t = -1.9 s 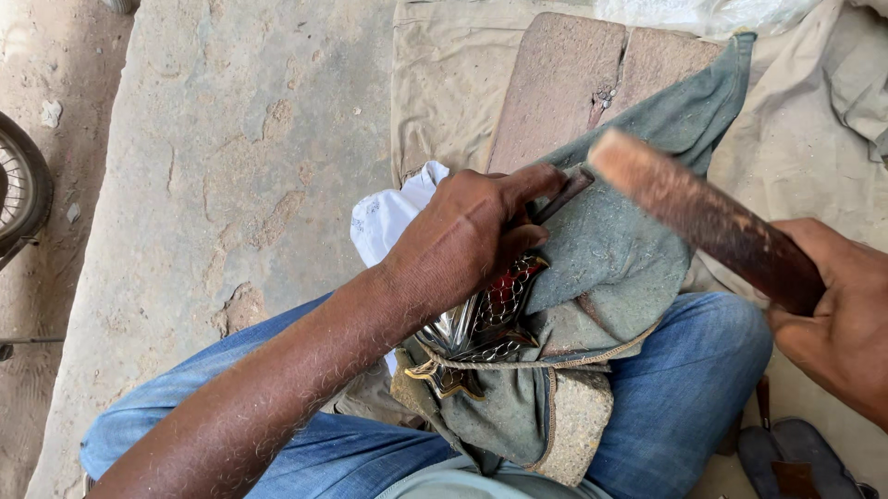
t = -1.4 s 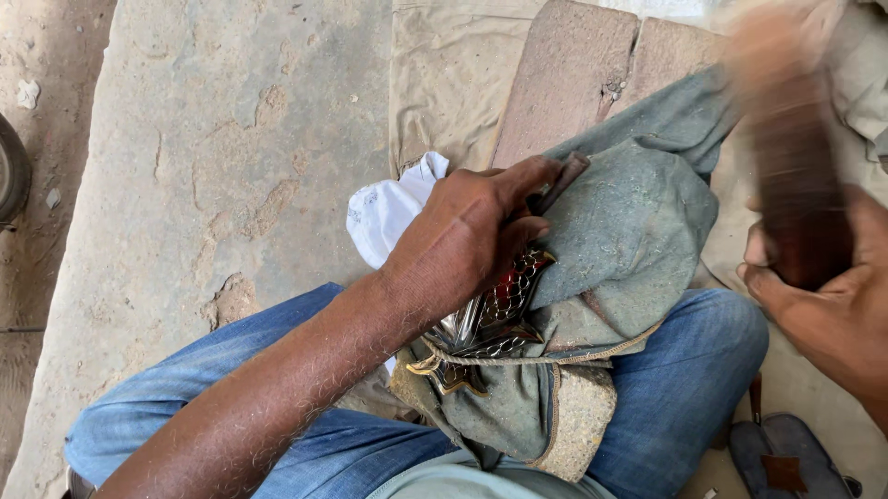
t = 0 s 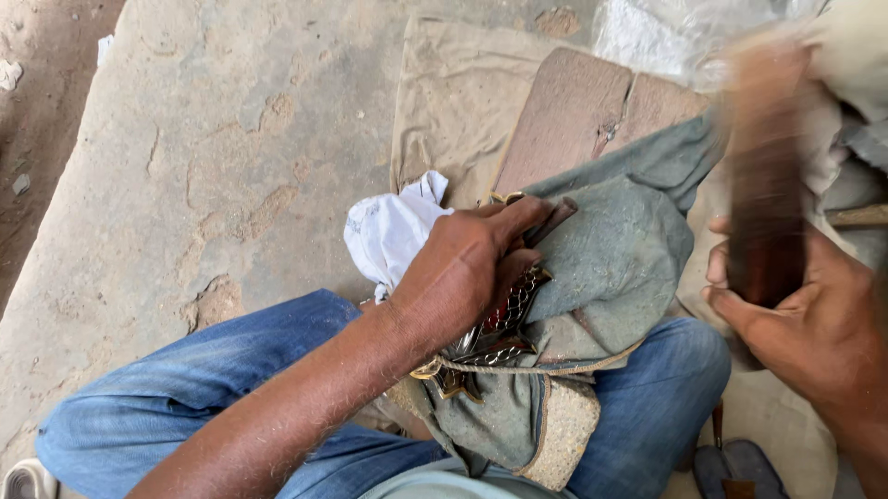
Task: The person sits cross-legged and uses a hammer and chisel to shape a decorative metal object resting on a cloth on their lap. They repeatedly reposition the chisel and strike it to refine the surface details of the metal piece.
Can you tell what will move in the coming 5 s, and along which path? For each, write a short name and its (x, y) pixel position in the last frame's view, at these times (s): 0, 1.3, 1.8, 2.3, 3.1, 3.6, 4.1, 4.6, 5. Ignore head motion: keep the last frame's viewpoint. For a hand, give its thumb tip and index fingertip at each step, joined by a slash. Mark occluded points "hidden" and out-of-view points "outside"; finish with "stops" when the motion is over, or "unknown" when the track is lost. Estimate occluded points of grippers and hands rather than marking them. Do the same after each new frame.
wooden mallet stick: (766, 201) (692, 242) (726, 206) (711, 238) (741, 219) (660, 225) (812, 181) (798, 407) (694, 470)
metal chisel: (545, 226) (535, 225) (528, 223) (535, 229) (531, 231) (511, 237) (495, 242) (437, 278) (451, 375)
left hand: (537, 257)/(546, 216) (531, 261)/(536, 214) (526, 259)/(532, 210) (526, 261)/(535, 216) (524, 263)/(530, 220) (507, 268)/(519, 235) (514, 267)/(505, 244) (453, 294)/(440, 265) (461, 381)/(477, 343)
right hand: (728, 299)/(726, 247) (724, 291)/(719, 237) (731, 295)/(725, 247) (739, 305)/(731, 248) (741, 300)/(743, 240) (728, 290)/(730, 239) (770, 288)/(809, 239) (732, 427)/(770, 404) (654, 490)/(679, 467)

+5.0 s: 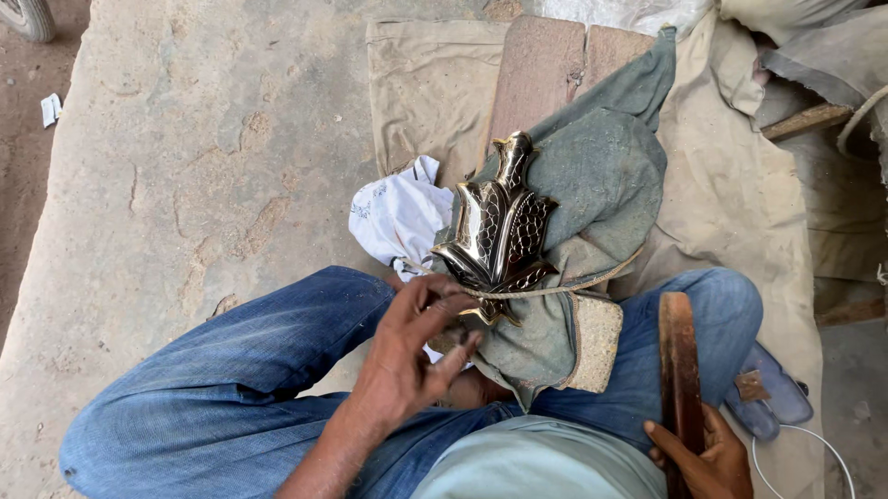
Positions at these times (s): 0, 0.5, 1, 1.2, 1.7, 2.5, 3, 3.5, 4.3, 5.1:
wooden mallet stick: (681, 402) (657, 397) (662, 400) (660, 400) (702, 334) (706, 249) (705, 292) (717, 298) (659, 316) (663, 308)
metal chisel: (447, 333) (467, 316) (453, 354) (427, 292) (543, 214) (551, 227) (561, 245) (560, 242) (564, 249) (554, 244)
left hand: (457, 337)/(464, 299) (473, 344)/(501, 312) (463, 334)/(480, 319) (441, 294)/(455, 266) (544, 243)/(537, 227) (538, 254)/(562, 210) (548, 236)/(581, 225) (543, 236)/(578, 220) (538, 239)/(578, 222) (538, 254)/(572, 219)
right hand: (651, 428)/(669, 404) (624, 407)/(638, 401) (626, 413)/(640, 409) (628, 418)/(640, 410) (662, 385)/(692, 345) (670, 314)/(672, 284) (668, 353)/(667, 315) (655, 353)/(664, 318) (652, 360)/(664, 331) (664, 354)/(686, 325)

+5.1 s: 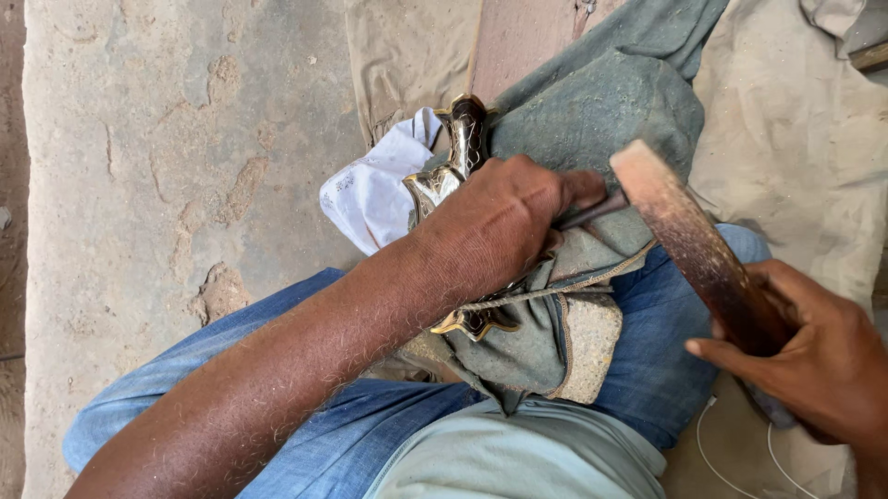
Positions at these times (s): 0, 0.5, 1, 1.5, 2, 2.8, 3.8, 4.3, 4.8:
wooden mallet stick: (715, 277) (739, 273) (807, 306) (724, 291) (732, 297) (708, 302) (713, 292) (806, 299) (714, 285)
metal chisel: (583, 215) (582, 221) (593, 230) (589, 220) (598, 225) (593, 231) (577, 241) (564, 248) (562, 240)
left hand: (562, 228)/(609, 184) (570, 206)/(607, 186) (570, 227)/(622, 203) (556, 219)/(606, 189) (577, 211)/(628, 198) (564, 215)/(614, 203) (545, 228)/(592, 209) (534, 238)/(590, 213) (538, 248)/(574, 211)
right hand: (708, 331)/(740, 300) (706, 324)/(734, 307) (693, 354)/(711, 331) (706, 344)/(728, 324) (693, 352)/(711, 330) (677, 349)/(699, 336) (700, 340)/(726, 327) (687, 341)/(713, 333) (706, 331)/(731, 322)

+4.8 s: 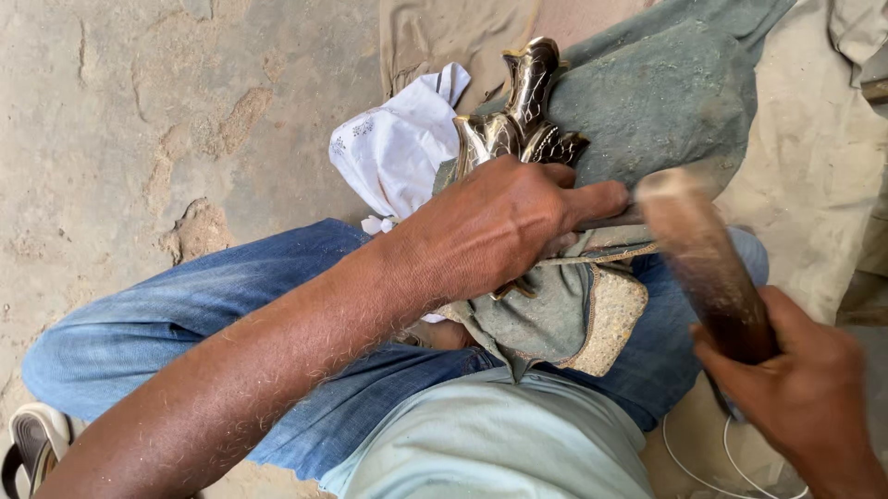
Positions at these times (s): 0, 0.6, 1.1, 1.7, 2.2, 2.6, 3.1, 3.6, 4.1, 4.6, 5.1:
wooden mallet stick: (715, 284) (832, 390) (649, 358) (611, 356) (586, 355) (570, 354) (676, 309) outside outside (703, 365) (886, 326)
metal chisel: (599, 222) (604, 246) (413, 92) (504, 32) (597, 21) (600, 42) (697, 84) (719, 149) (698, 142) (661, 132) (623, 122)
engraved metal ornament: (516, 152) (516, 152) (516, 152) (507, 162) (561, 164) (597, 177) (544, 120) stops
grey-green cloth: (655, 118) (655, 118) (655, 118) (622, 85) (668, 113) (661, 67) stops
left hand: (573, 227)/(616, 193) (572, 233)/(616, 219) (440, 123)/(427, 94) (513, 39)/(506, 15) (601, 40)/(607, 12) (620, 38)/outside (676, 127)/(733, 61) (682, 181)/(777, 117) (680, 165)/(741, 149) (615, 118)/(646, 60) (611, 161)/(657, 82)
right hand: (700, 327)/(726, 322) (668, 357)/(695, 332) (636, 359)/(668, 307) (569, 175)/outside (663, 213)/(721, 153) (583, 246)/(607, 217) (640, 308)/(667, 279) (782, 357)/(843, 325) (841, 340)/outside (653, 368)/(673, 359) (749, 359)/(790, 321)

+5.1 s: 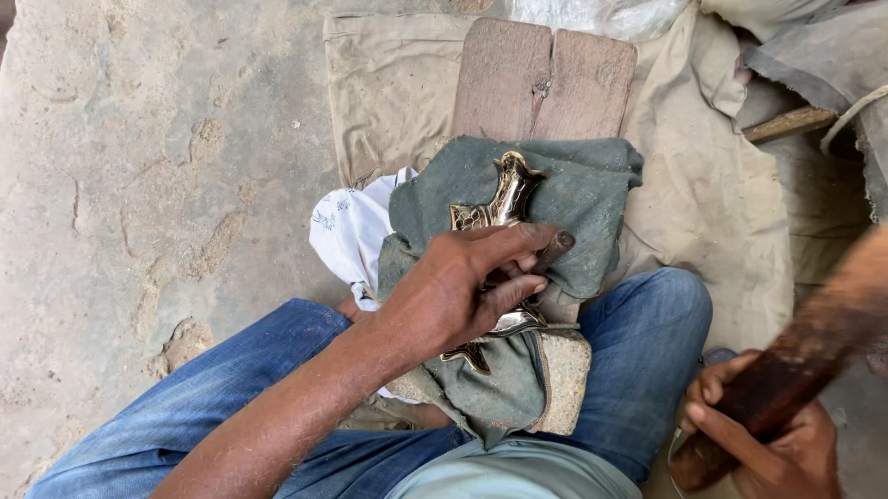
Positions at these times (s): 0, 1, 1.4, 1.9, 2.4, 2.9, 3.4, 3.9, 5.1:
wooden mallet stick: (791, 367) (802, 359) (805, 318) (735, 285) (806, 268) (751, 265) (829, 270) (757, 243) (729, 250)
metal chisel: (541, 258) (559, 280) (557, 279) (557, 276) (551, 271) (550, 267) (542, 270) (531, 267) (525, 266)
left hand: (540, 285)/(558, 231) (540, 300)/(578, 256) (539, 300)/(578, 255) (539, 301)/(576, 254) (535, 297)/(566, 249) (536, 296)/(564, 244) (532, 293)/(560, 241) (523, 293)/(545, 236) (516, 294)/(539, 242)
right hand: (701, 412)/(722, 372) (724, 348)/(739, 328) (718, 332)/(736, 306) (723, 318)/(738, 293) (738, 313)/(750, 293) (736, 313)/(747, 285) (746, 314)/(755, 290) (745, 299)/(761, 282) (741, 297)/(740, 253)

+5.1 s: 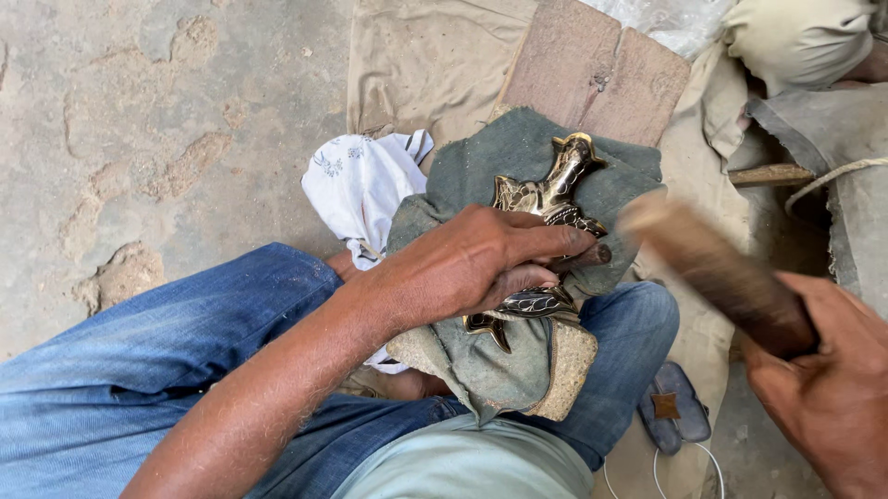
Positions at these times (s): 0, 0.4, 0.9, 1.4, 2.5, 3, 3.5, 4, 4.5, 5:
wooden mallet stick: (735, 284) (726, 280) (825, 301) (840, 328) (793, 419) (664, 279) (643, 247) (660, 254) (703, 325) (760, 413)
metal chisel: (574, 259) (566, 261) (565, 257) (550, 256) (454, 237) (449, 311) (498, 294) (551, 275) (609, 255) (635, 306)
left hand: (558, 286)/(596, 238) (555, 287)/(588, 240) (551, 286)/(583, 233) (539, 283)/(566, 234) (466, 274)/(466, 219) (435, 331)/(453, 297) (437, 326)/(457, 295) (410, 311)/(426, 275) (606, 290)/(605, 260) (609, 330)/(664, 295)
right hand: (733, 327)/(747, 288) (733, 329)/(745, 283) (747, 315)/(765, 276) (782, 308)/(810, 297) (703, 365)/(760, 356) (563, 310)/(593, 295) (557, 304)/(581, 293) (566, 312)/(585, 297) (623, 386)/(646, 356) (649, 443)/(687, 419)

